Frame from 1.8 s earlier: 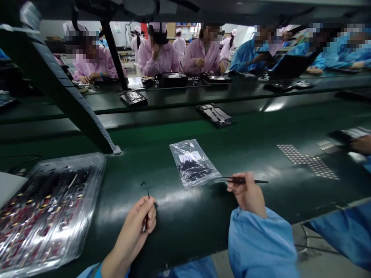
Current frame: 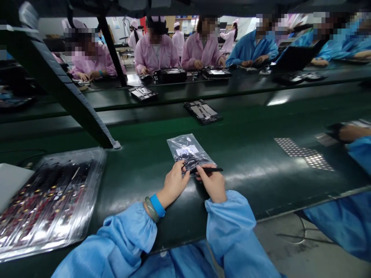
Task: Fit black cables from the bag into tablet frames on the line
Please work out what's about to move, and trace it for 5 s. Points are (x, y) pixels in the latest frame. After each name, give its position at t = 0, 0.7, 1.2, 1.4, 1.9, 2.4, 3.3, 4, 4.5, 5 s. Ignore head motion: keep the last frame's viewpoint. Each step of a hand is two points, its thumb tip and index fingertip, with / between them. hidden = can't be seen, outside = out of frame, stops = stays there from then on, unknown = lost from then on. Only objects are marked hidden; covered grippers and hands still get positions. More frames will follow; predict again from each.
black tweezers: (208, 170) (213, 173) (216, 173) (216, 172) (215, 172) (217, 174) (186, 192) (177, 197) (182, 193) (187, 197)
hooked black flex cable: (183, 164) (183, 168) (183, 169) (184, 168) (182, 168) (176, 165) (161, 197) (158, 197) (162, 195) (171, 195)
left hand: (187, 172)/(185, 162) (187, 173)/(187, 172) (187, 173)/(187, 173) (187, 173)/(188, 171) (187, 172)/(188, 167) (183, 168)/(181, 169) (171, 213)/(177, 204) (169, 212)/(175, 206) (173, 208)/(178, 203) (181, 204)/(187, 207)
right hand: (199, 166)/(202, 168) (204, 169)/(207, 170) (205, 169)/(208, 169) (206, 169)/(209, 169) (206, 168)/(208, 169) (206, 169)/(209, 171) (181, 186)/(182, 194) (178, 185)/(178, 194) (180, 185)/(181, 193) (184, 187)/(183, 191)

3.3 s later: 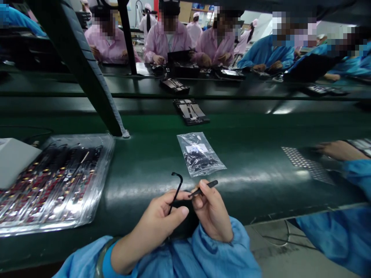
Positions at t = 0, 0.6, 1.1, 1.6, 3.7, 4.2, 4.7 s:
black tweezers: (203, 188) (193, 192) (198, 189) (201, 193) (240, 180) (178, 175) (176, 179)
hooked black flex cable: (177, 190) (175, 190) (179, 188) (188, 190) (107, 198) (99, 203) (119, 193)
tablet frame with screen: (190, 110) (190, 110) (190, 110) (190, 110) (162, 231) (147, 230) (146, 223)
flat black foam tray: hidden hidden hidden hidden (207, 225) (192, 244) (192, 244)
left hand: (191, 207)/(192, 198) (188, 205)/(192, 200) (193, 202)/(195, 198) (199, 199)/(203, 202) (122, 201)/(120, 207) (106, 198)/(118, 196) (124, 192)/(136, 193)
right hand: (200, 181)/(198, 190) (195, 181)/(193, 189) (198, 181)/(196, 189) (200, 183)/(196, 187) (241, 173)/(241, 179) (163, 176)/(169, 174) (170, 174)/(172, 179)

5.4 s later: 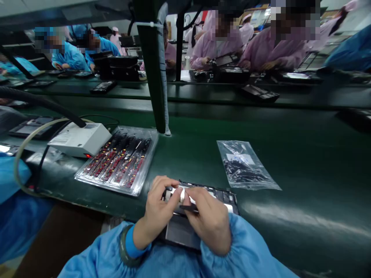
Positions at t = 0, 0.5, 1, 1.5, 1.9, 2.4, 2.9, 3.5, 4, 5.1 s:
black tweezers: (189, 207) (188, 218) (203, 207) (266, 214) (224, 204) (195, 204) (196, 204) (200, 209) (206, 211) (208, 211)
hooked black flex cable: (176, 190) (177, 196) (185, 195) (250, 210) (215, 193) (198, 185) (200, 186) (202, 187) stops
tablet frame with screen: (194, 212) (194, 212) (194, 212) (194, 212) (184, 210) (193, 211) stops
left hand: (178, 189)/(179, 186) (176, 192)/(177, 192) (173, 194)/(175, 198) (133, 168)/(135, 169) (159, 182)/(162, 178) (188, 192)/(190, 192) (188, 195)/(193, 193) (188, 191)/(199, 190) (188, 194)/(199, 192) (186, 194)/(198, 192)
right hand: (190, 197)/(183, 196) (186, 206)/(180, 205) (191, 198)/(189, 202) (247, 193)/(247, 190) (221, 198)/(216, 189) (205, 198)/(199, 190) (206, 197)/(201, 191) (212, 202)/(204, 195) (217, 203)/(210, 196) (215, 201)/(210, 195)

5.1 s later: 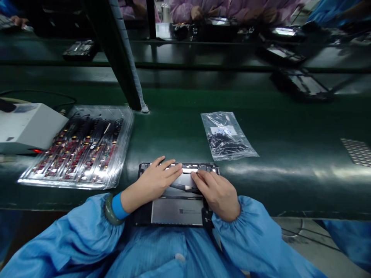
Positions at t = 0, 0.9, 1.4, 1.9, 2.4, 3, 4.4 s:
black tweezers: (191, 190) (206, 193) (248, 195) (246, 206) (250, 210) (250, 212) (244, 197)
tablet frame with screen: (177, 195) (177, 197) (181, 187) (153, 164) (157, 167) stops
flat black foam tray: (211, 221) (211, 221) (187, 223) (197, 204) (202, 204) (202, 205) (202, 199)
left hand: (169, 177)/(182, 171) (169, 171)/(183, 171) (172, 159)/(165, 159) (175, 172)/(184, 188) (184, 182)/(187, 199) (189, 181)/(182, 194) (182, 163)/(185, 198)
right hand: (199, 179)/(193, 174) (215, 183)/(203, 176) (231, 188)/(222, 195) (233, 203)/(217, 185) (239, 213)/(220, 187) (242, 218)/(220, 188) (224, 186)/(220, 185)

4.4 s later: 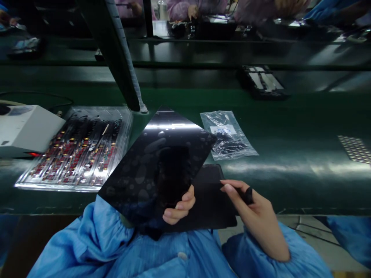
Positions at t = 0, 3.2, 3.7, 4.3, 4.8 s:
black tweezers: (246, 196) (257, 218) (258, 216) (261, 208) (239, 103)
tablet frame with screen: (158, 168) hidden (166, 162) (201, 214) (203, 76)
flat black foam tray: (203, 199) (208, 195) (209, 193) (237, 184) (199, 105)
right hand: (225, 186)/(221, 185) (248, 207)/(230, 203) (247, 204)/(232, 196) (249, 197)/(230, 185) (232, 97)/(231, 104)

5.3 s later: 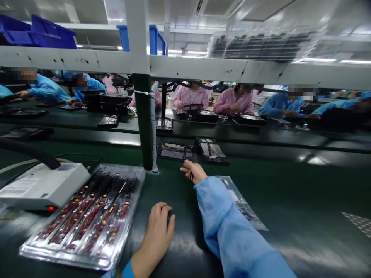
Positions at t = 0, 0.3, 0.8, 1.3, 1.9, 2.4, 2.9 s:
black tweezers: (190, 171) (186, 202) (184, 210) (182, 214) (182, 218) (192, 212) (174, 231)
hooked black flex cable: hidden hidden (121, 194) (117, 200) (136, 202) (173, 213) (171, 212)
left hand: (171, 215)/(172, 211) (173, 218)/(176, 215) (120, 210)/(118, 203) (115, 206)/(113, 204) (137, 207)/(137, 205) (179, 217)/(177, 223) (175, 219)/(175, 220)
right hand: (184, 160)/(183, 162) (175, 204)/(173, 203) (178, 212)/(175, 210) (178, 214)/(172, 212) (176, 217)/(171, 215) (181, 210)/(179, 213) (175, 221)/(168, 217)

